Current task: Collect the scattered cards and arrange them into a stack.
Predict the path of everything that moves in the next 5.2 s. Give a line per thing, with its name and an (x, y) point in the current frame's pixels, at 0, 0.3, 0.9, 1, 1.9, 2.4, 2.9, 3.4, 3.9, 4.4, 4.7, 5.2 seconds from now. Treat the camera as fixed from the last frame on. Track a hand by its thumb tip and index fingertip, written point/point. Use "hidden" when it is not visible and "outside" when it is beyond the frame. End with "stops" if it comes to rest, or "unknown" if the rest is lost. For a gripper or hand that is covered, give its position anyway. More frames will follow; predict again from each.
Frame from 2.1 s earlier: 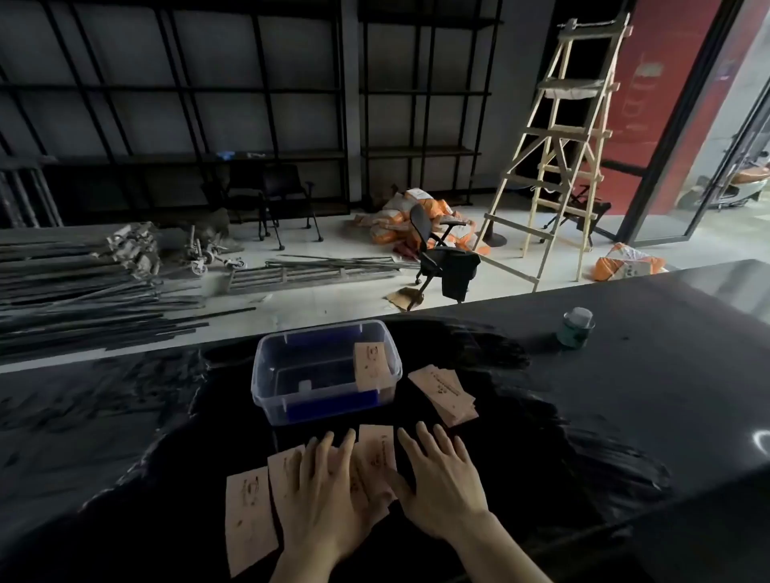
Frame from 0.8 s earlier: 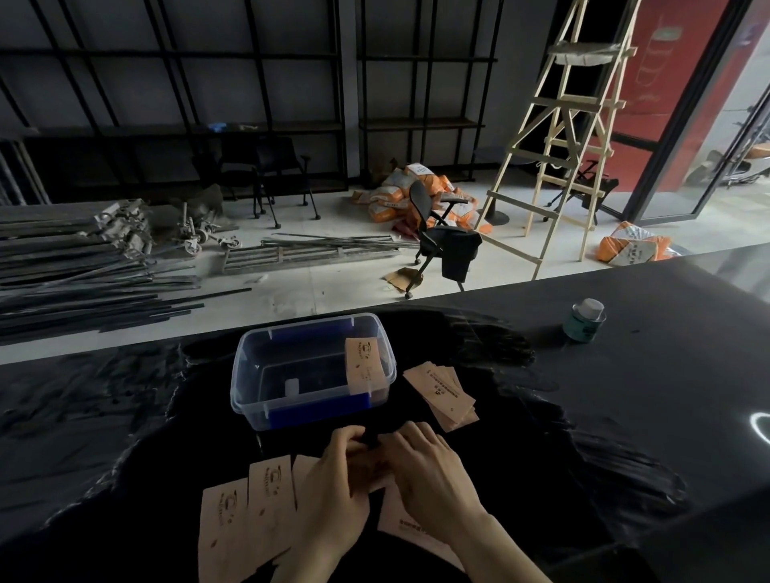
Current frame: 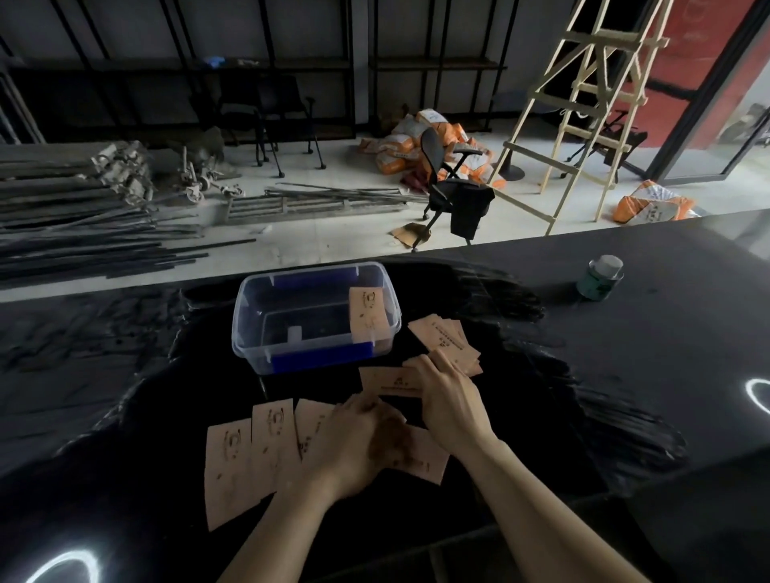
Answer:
stack of brown printed cards: (419, 454) (388, 396) (382, 405) (379, 404) (368, 407) (369, 406) (367, 403) (365, 410) (354, 410) stops
brown printed card: (313, 427) (313, 427) (313, 427) (313, 427) (315, 424) (318, 426) (363, 395) hidden hidden hidden hidden hidden
brown printed card: (276, 445) (276, 445) (276, 445) (276, 445) (276, 445) (276, 445) (276, 445) (276, 445) (276, 445) (244, 424) (245, 412) (332, 401)
left hand: (407, 447)/(410, 422) (375, 415)/(375, 394) (391, 419)/(379, 384) (380, 412)/(372, 377) (333, 413)/(324, 392) (310, 405)/(321, 387) (359, 380)/(366, 371) (365, 419)/(356, 371) (352, 427)/(357, 395) (283, 426)/(215, 399) (269, 441)/(235, 377) (320, 396)/(337, 380)
right hand: (409, 399)/(406, 367) (397, 389)/(394, 375) (385, 419)/(383, 387) (386, 418)/(383, 386) (392, 413)/(381, 371) (375, 410)/(382, 363) (378, 416)/(383, 357) (386, 424)/(384, 379) (368, 419)/(363, 370) (362, 417)/(366, 375) (350, 419)/(365, 374) (361, 417)/(370, 361)

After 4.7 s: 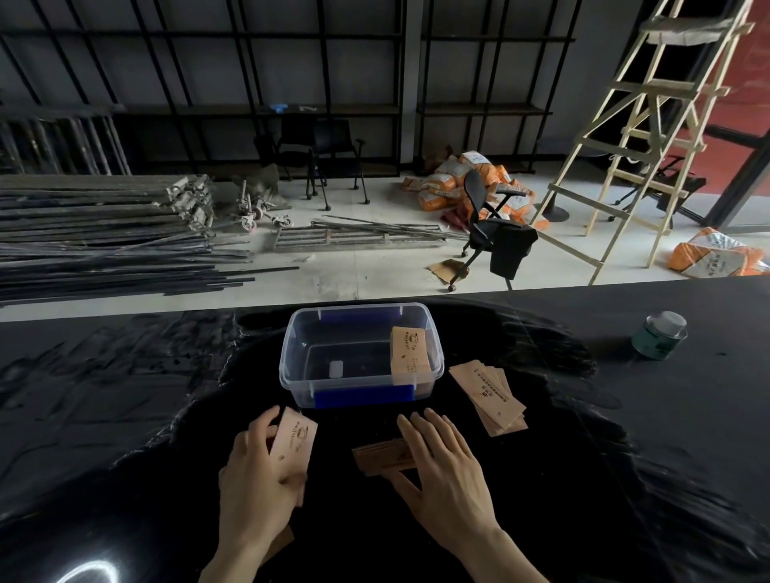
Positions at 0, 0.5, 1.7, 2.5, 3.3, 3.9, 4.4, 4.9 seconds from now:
stack of brown printed cards: (386, 457) (387, 454) (387, 446) (394, 450) (396, 462) (432, 402) (485, 390) (495, 390)
brown printed card: (292, 451) (381, 451) hidden hidden hidden hidden hidden hidden
brown printed card: (277, 541) (277, 541) (269, 476) hidden hidden hidden hidden hidden
fanned pile of brown cards: (488, 397) (488, 397) (488, 397) (488, 397) (488, 397) (488, 397) (505, 361) (515, 366)
left hand: (306, 479)/(279, 410) (360, 438)/(377, 424) (293, 469)/(257, 432) (372, 422)/(379, 397) (387, 470)/(402, 438) (426, 424)/(422, 400) (492, 387)/(479, 387) (501, 390)/(474, 379)
right hand: (387, 466)/(404, 419) (398, 464)/(410, 406) (397, 456)/(409, 423) (390, 468)/(403, 429) (412, 476)/(409, 436) (446, 419)/(464, 395) (502, 381)/(490, 368) (501, 387)/(507, 379)

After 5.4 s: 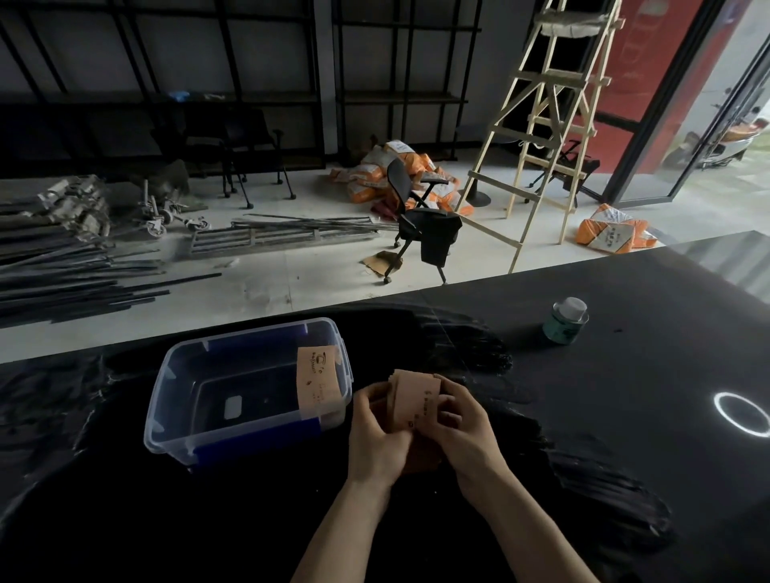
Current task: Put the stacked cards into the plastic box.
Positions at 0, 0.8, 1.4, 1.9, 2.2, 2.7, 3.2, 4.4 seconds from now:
stack of brown printed cards: (414, 411) (273, 481) (277, 475) (289, 485) (276, 500) (271, 505) (260, 496) (236, 457)
left hand: (413, 431)/(389, 385) (276, 510)/(263, 447) (239, 462)/(258, 460) (255, 566)/(262, 498) (253, 544)/(255, 484) (226, 476)/(244, 459) (203, 480)/(222, 466) (233, 467)/(232, 443)
right hand: (421, 427)/(428, 385) (278, 478)/(270, 459) (311, 452)/(265, 463) (217, 450)/(151, 471) (355, 419)/(311, 427) (310, 446)/(296, 472) (304, 445)/(288, 468) (242, 452)/(254, 410)

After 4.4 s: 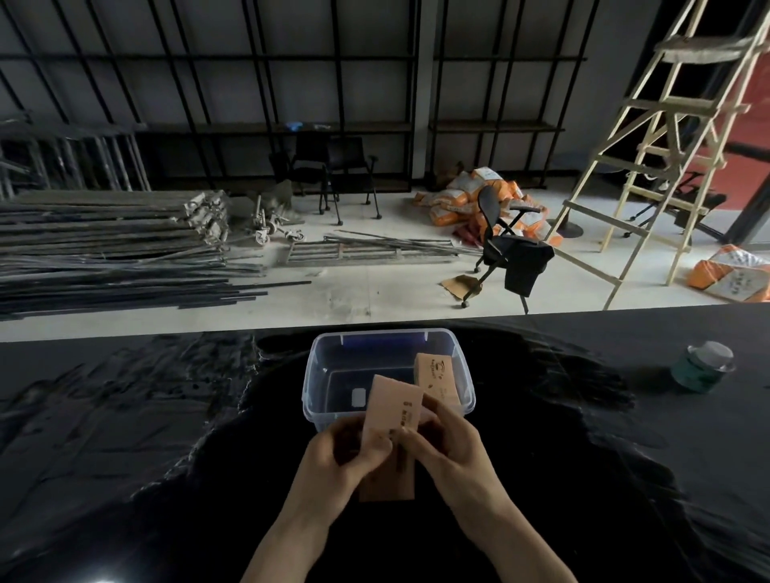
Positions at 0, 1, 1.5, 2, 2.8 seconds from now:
stack of brown printed cards: (391, 435) (372, 388) (392, 418) (402, 430) (402, 431)
left hand: (391, 443)/(383, 424) (374, 382)/(367, 380) (397, 415)/(376, 415) (411, 421)/(389, 429) (398, 424)/(387, 431)
right hand: (399, 431)/(406, 398) (480, 406)/(493, 363) (485, 430)/(505, 392) stops

